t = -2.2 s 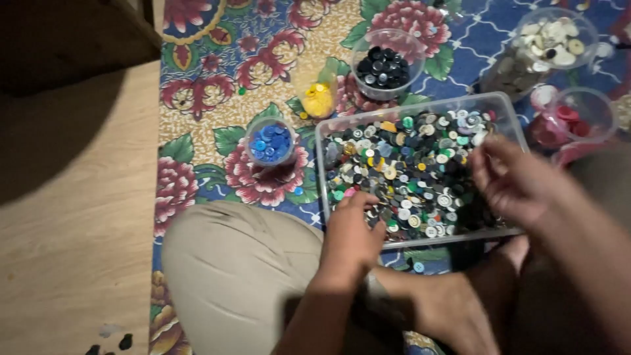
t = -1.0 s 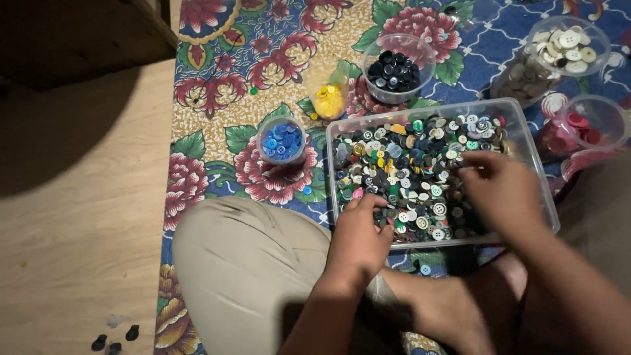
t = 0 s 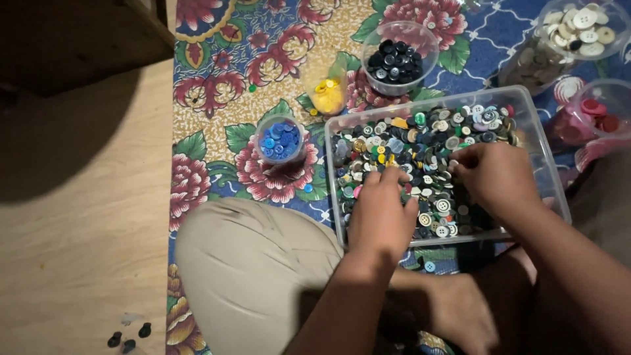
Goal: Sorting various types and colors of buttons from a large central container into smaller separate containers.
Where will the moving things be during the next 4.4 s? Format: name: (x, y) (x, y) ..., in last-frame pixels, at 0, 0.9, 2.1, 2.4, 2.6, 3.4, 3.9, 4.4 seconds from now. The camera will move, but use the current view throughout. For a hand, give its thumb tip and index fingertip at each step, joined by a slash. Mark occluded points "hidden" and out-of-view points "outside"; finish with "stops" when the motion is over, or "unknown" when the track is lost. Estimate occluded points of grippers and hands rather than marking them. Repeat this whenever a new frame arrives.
small bunch of white buttons: (454, 166) (497, 157) (450, 209) (465, 204) (511, 143) hidden hidden hidden
left hand: (409, 204)/(405, 181) (409, 171)/(409, 169) (447, 217)/(427, 193) (443, 201)/(443, 183) (428, 206)/(422, 189) (409, 229)/(408, 213) (401, 225)/(409, 212) (367, 211)/(373, 194)
right hand: (458, 170)/(461, 163) (496, 163)/(487, 148) (462, 182)/(439, 187) (475, 188)/(455, 184) (551, 134)/(543, 129) (417, 206)/(408, 160) (468, 215)/(431, 203) (472, 189)/(466, 185)

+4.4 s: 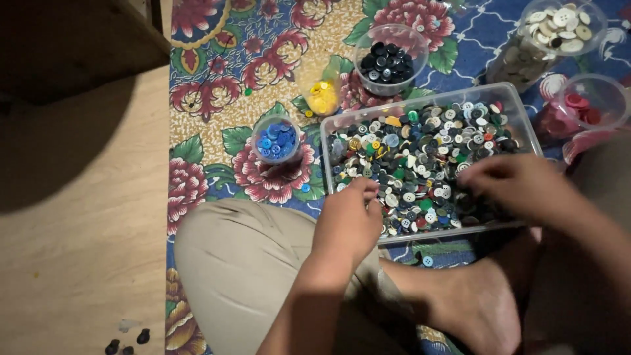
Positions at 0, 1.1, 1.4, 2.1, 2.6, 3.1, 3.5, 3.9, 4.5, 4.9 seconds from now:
red button: hidden hidden hidden hidden hidden hidden hidden (432, 180) (465, 174) (512, 159)
left hand: (370, 205)/(375, 189) (386, 228)/(389, 226) (383, 226)/(389, 218) (395, 222)/(384, 194) (454, 176)/(454, 163) (432, 185)/(435, 176) (412, 186)/(417, 186) (415, 183)/(421, 182) (461, 184)/(466, 175) (477, 197)/(481, 172)
right hand: (473, 184)/(467, 181) (442, 214)/(440, 207) (448, 173)/(454, 145) (491, 186)/(493, 176) (466, 173)/(443, 158) (508, 187)/(511, 176) (484, 188)/(482, 168) (438, 191)/(434, 181) (477, 184)/(456, 171) (528, 176)/(514, 156)

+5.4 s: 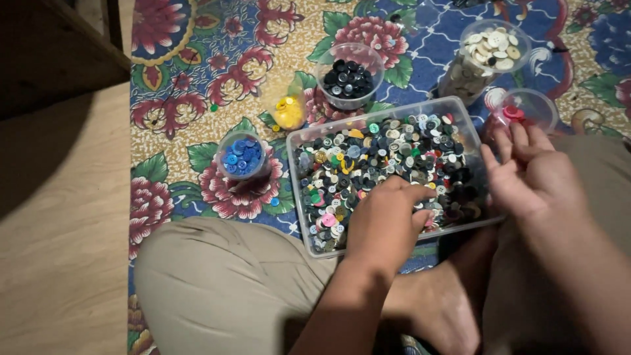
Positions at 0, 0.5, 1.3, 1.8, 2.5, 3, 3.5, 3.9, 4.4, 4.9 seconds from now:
dark red buttons: hidden hidden hidden hidden (408, 180) (407, 173) (405, 166) (404, 161) hidden hidden
left hand: (423, 218)/(432, 198) (403, 233)/(407, 214) (384, 238)/(388, 222) (375, 235)/(377, 219) (375, 226)/(377, 209) (388, 197)/(386, 184) (383, 193)/(383, 190) (374, 191)/(378, 181) (380, 194)/(376, 179) (372, 195)/(370, 180)
right hand: (519, 144)/(531, 123) (424, 201)/(426, 178) (429, 186)/(425, 182) (453, 193)/(443, 177) (423, 188)/(423, 185) (421, 181)/(424, 182) (439, 174)/(428, 174) (404, 178)/(410, 163) (426, 175)/(420, 169) (417, 167)/(419, 164)

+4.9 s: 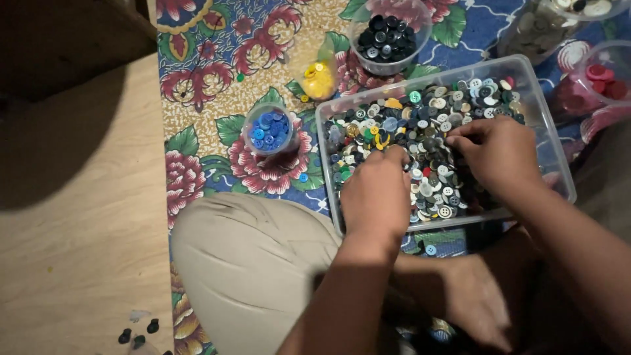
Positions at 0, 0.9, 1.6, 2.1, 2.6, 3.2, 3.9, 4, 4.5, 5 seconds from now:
dark red buttons: hidden (473, 146) (529, 146) hidden hidden hidden hidden hidden hidden hidden
pile of mixed buttons: (424, 146) (424, 146) (424, 146) (424, 146) (426, 151) (417, 154) (419, 152) (419, 152) (420, 144) (415, 159)
left hand: (403, 178)/(400, 160) (415, 170)/(418, 172) (487, 178)/(466, 153) (471, 194)/(460, 174) (418, 214)/(412, 198) (398, 232)/(398, 230) (368, 201)/(363, 187) (374, 206)/(358, 173) (420, 183)/(402, 143) (393, 188)/(390, 165)
right hand: (458, 142)/(460, 138) (482, 137)/(472, 148) (553, 143)/(541, 130) (586, 104)/(598, 73) (433, 189)/(411, 157) (448, 216)/(429, 224) (479, 186)/(475, 190) (459, 193)/(455, 167) (473, 163)/(443, 130) (475, 171)/(468, 162)

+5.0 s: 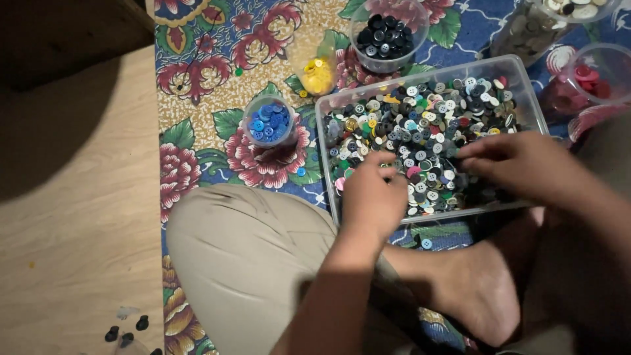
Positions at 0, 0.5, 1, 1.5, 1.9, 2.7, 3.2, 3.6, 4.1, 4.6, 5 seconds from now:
left hand: (395, 181)/(391, 160) (385, 204)/(391, 179) (387, 211)/(390, 183) (424, 191)/(430, 170) (386, 206)/(389, 185) (395, 203)/(397, 181) (417, 199)/(424, 175) (404, 208)/(411, 184) (395, 209)/(398, 194) (386, 210)/(382, 185) (363, 213)/(360, 203)
right hand: (472, 169)/(466, 160) (499, 182)/(491, 167) (471, 180)/(474, 177) (461, 168)/(468, 167) (491, 155)/(483, 157) (475, 155)/(471, 156) (625, 84)/(613, 73) (537, 139)/(518, 119) (429, 187)/(410, 157) (438, 176)/(426, 139) (514, 174)/(515, 168)

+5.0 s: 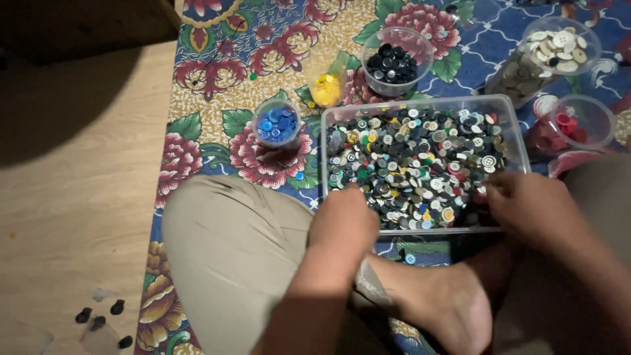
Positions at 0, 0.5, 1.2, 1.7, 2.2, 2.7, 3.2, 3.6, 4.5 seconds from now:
pile of mixed buttons: (414, 168) (413, 162) (416, 162) (430, 159) (415, 153) stops
left hand: (356, 214)/(354, 206) (389, 212)/(357, 181) (407, 191)/(369, 182) (398, 140)/(370, 130) (385, 189)/(361, 167) (388, 197)/(385, 187) (364, 210)/(369, 185) (376, 213)/(379, 195) (391, 210)/(385, 189)
right hand: (494, 195)/(495, 191) (436, 215)/(455, 202) (428, 180)/(427, 194) (490, 140)/(469, 130) (422, 206)/(391, 194) (444, 215)/(410, 218) (401, 201)/(406, 184) (430, 186)/(433, 190) (422, 118)/(409, 130)

